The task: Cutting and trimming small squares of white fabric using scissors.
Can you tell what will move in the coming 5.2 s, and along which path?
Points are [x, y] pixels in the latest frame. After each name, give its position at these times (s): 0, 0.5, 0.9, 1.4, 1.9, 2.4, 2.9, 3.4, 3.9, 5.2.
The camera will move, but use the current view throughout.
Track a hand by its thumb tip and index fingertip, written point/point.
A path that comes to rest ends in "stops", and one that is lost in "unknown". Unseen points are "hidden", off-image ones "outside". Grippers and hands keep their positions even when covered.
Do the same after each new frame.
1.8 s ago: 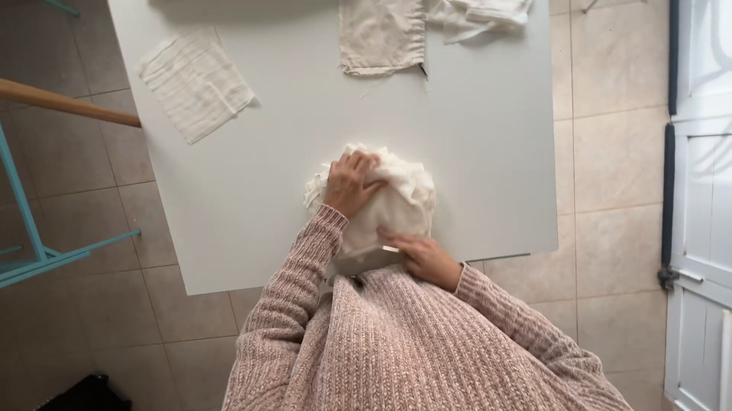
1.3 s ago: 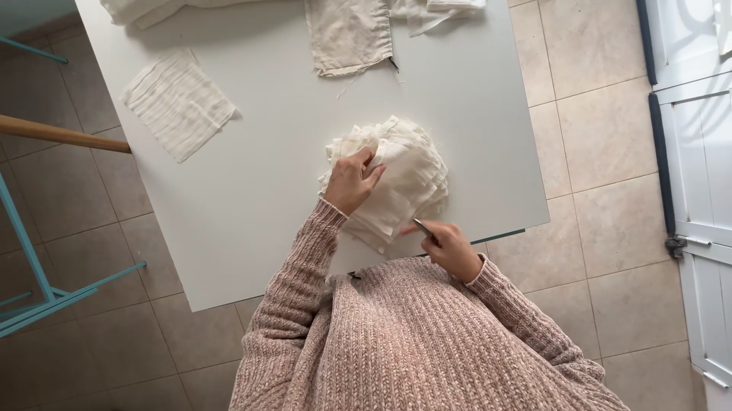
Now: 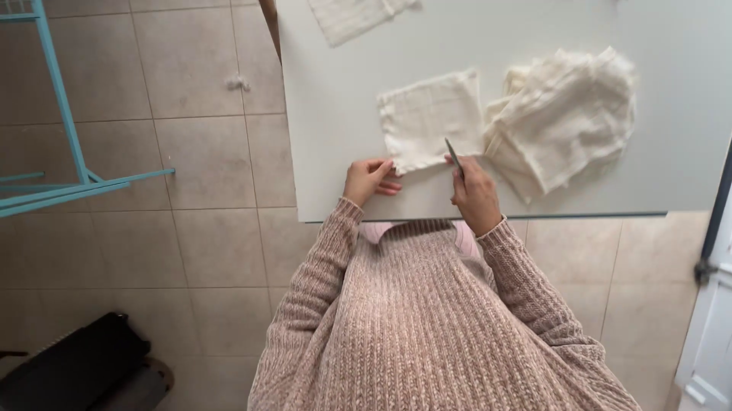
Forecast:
metal scissors: [456, 162] [401, 211] [397, 199] [394, 190] [395, 195] [392, 189] [386, 184] [380, 177] [374, 170] [363, 149]
white fabric square: [432, 121] [428, 111] [424, 112] [422, 115] [422, 118] [420, 122] [415, 126] [412, 128] stops
left hand: [389, 162]/[393, 164] [383, 155]/[384, 157] [381, 158]/[380, 161] [378, 162]/[379, 165] [379, 166]/[380, 167] [378, 171]/[380, 172] [374, 175]/[375, 177] [371, 178]/[372, 179] [369, 181]/[371, 181] [367, 190]/[368, 188]
right hand: [456, 172]/[446, 161] [393, 229]/[393, 214] [387, 210]/[392, 210] [383, 205]/[391, 206] [383, 208]/[392, 211] [379, 204]/[389, 208] [373, 197]/[384, 203] [367, 191]/[379, 196] [367, 185]/[376, 190] [353, 160]/[365, 169]

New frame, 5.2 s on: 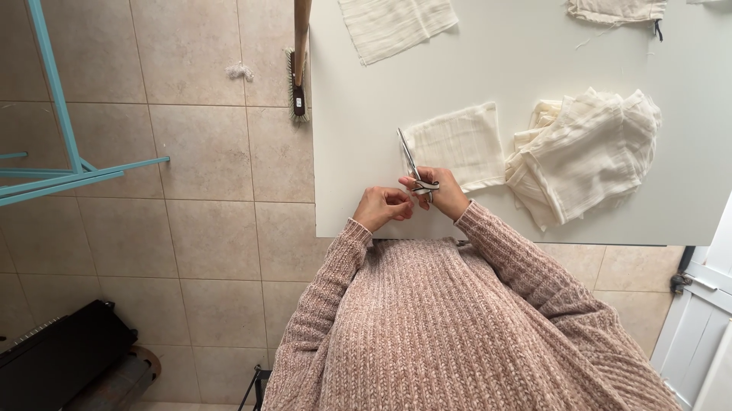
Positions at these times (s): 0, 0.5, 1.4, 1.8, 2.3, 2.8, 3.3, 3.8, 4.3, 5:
metal scissors: [413, 168] [417, 167] [567, 185] [528, 177] [512, 238] [495, 222] [498, 227] [497, 225] [498, 223] [498, 216]
white fabric square: [455, 150] [457, 148] [481, 147] [507, 143] [515, 139] [521, 136] [521, 140] stops
thin white fabric strip: [407, 169] [407, 171] [421, 91] stops
left hand: [409, 207]/[409, 205] [409, 211]/[408, 210] [458, 189]/[472, 181] [466, 190]/[478, 172] [448, 183]/[451, 167] [485, 188]/[480, 188] [483, 192]/[480, 193] [483, 195]/[479, 195] stops
right hand: [402, 179]/[413, 189] [406, 181]/[418, 188] [557, 179]/[578, 172] [536, 171]/[530, 162] [502, 250]/[503, 251] [482, 231]/[483, 231] [483, 237]/[488, 241] [483, 238]/[488, 242] [485, 235]/[489, 241] [484, 225]/[487, 234]

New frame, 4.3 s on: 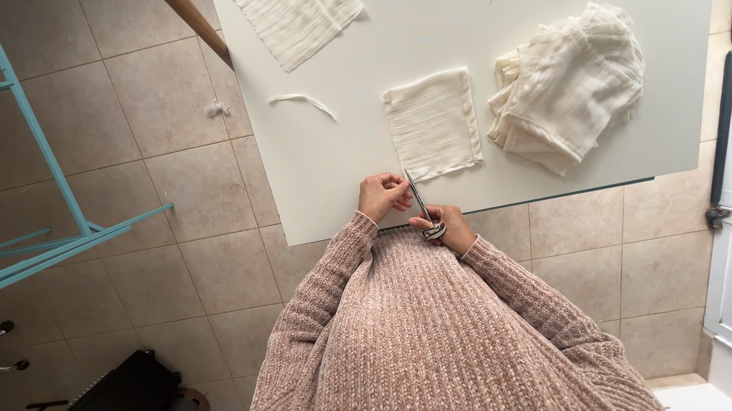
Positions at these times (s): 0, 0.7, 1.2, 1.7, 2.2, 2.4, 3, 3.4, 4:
metal scissors: [423, 208] [420, 201] [417, 194] [415, 190] [415, 188] [412, 183] [409, 176] [404, 169] [402, 162]
left hand: [406, 185]/[405, 186] [407, 188]/[407, 188] [407, 191]/[407, 192] [407, 193]/[405, 195] [405, 194]/[403, 197] [402, 197]/[403, 196] [401, 200]/[402, 199] [404, 203]/[402, 204] [405, 205]/[402, 204]
right hand: [412, 223]/[419, 227] [408, 213]/[414, 221] [406, 209]/[412, 218] [403, 202]/[411, 211] [404, 199]/[411, 208] [403, 193]/[409, 204] [399, 186]/[404, 198] [393, 181]/[400, 193] [391, 173]/[398, 183]

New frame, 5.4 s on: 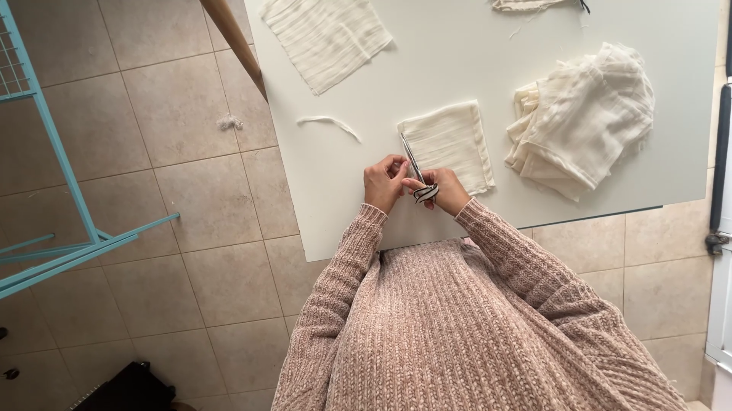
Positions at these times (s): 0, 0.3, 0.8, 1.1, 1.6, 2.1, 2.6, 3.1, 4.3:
metal scissors: [417, 171] [414, 167] [412, 162] [414, 158] [424, 153] [476, 178] [551, 168] [568, 136] [537, 170]
stack of white fabric squares: [581, 121] [581, 121] [581, 121] [581, 121] [581, 121] [581, 121] [581, 121] [596, 91] [595, 92]
white fabric square: [447, 152] [445, 152] [446, 152] [448, 152] [451, 154] [453, 141] [453, 96] [444, 73] [432, 89]
white fabric square: hidden hidden hidden hidden hidden hidden hidden [606, 87] [495, 196]
thin white fabric strip: hidden hidden hidden hidden [396, 150] [350, 127] [323, 149] stops
left hand: [404, 163]/[407, 163] [404, 164]/[406, 165] [404, 168]/[406, 167] [402, 169]/[407, 168] [387, 165]/[390, 162] [404, 154]/[404, 125] [449, 134]/[463, 103] [478, 125]/[491, 96] [463, 197]/[468, 198]
right hand: [406, 183]/[413, 194] [404, 180]/[411, 189] [405, 174]/[413, 185] [402, 170]/[413, 180] [413, 167]/[423, 178] [470, 181]/[475, 167] [548, 159]/[558, 150] [575, 132]/[577, 120] [520, 187]/[523, 167]

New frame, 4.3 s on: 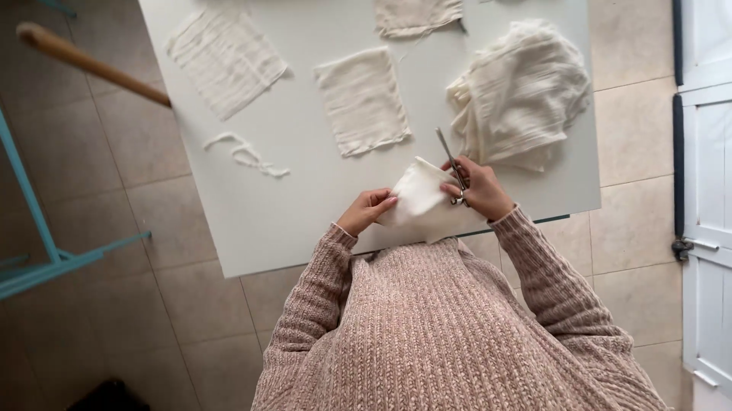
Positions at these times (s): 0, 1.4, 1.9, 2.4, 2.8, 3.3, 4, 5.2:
metal scissors: [455, 169] [457, 171] [428, 172] [436, 197] [416, 253] [406, 249] [409, 247] [399, 236]
white fabric square: [421, 196] [412, 203] [405, 181] [411, 163] [409, 165] [398, 168] [400, 170] [404, 172]
left hand: [394, 199]/[399, 200] [380, 216]/[390, 215] [371, 218]/[383, 206] [352, 194]/[360, 187] [380, 219]/[385, 218] [381, 221]/[381, 221] [380, 223]/[382, 223] [385, 227]/[385, 226]
right hand: [440, 187]/[442, 167] [453, 164]/[452, 157] [431, 178]/[427, 169] [420, 209]/[432, 191] [405, 269]/[409, 265] [391, 263]/[396, 262] [400, 264]/[407, 263] [392, 252]/[398, 256]

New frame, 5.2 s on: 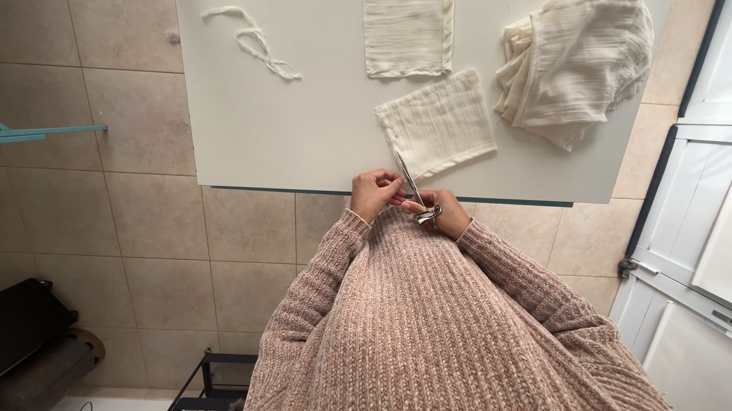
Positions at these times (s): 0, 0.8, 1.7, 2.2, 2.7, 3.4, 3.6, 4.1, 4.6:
metal scissors: [416, 193] [412, 180] [408, 166] [405, 160] [404, 151] [416, 163] [441, 188] [456, 157] [451, 225]
white fabric square: [408, 31] [408, 31] [408, 31] [408, 31] [408, 31] [408, 31] [408, 31] [419, 3] [406, 22]
white fabric square: [437, 126] [436, 126] [437, 124] [440, 125] [446, 124] [445, 128] [444, 148] [442, 143] [443, 123]
thin white fabric strip: hidden hidden hidden hidden [390, 146] [294, 71] [271, 56] stops
left hand: [400, 181]/[400, 180] [399, 182]/[399, 182] [400, 184]/[402, 183] [405, 189]/[404, 187] [406, 193]/[407, 190] [296, 80]/[296, 76] [358, 84]/[361, 76] [409, 58]/[427, 31] [396, 186]/[399, 183]
right hand: [406, 207]/[410, 214] [401, 195]/[408, 205] [401, 184]/[406, 192] [397, 176]/[403, 186] [394, 166]/[402, 175] [408, 168]/[418, 150] [435, 183]/[435, 168] [446, 162]/[447, 137] [437, 239]/[442, 235]

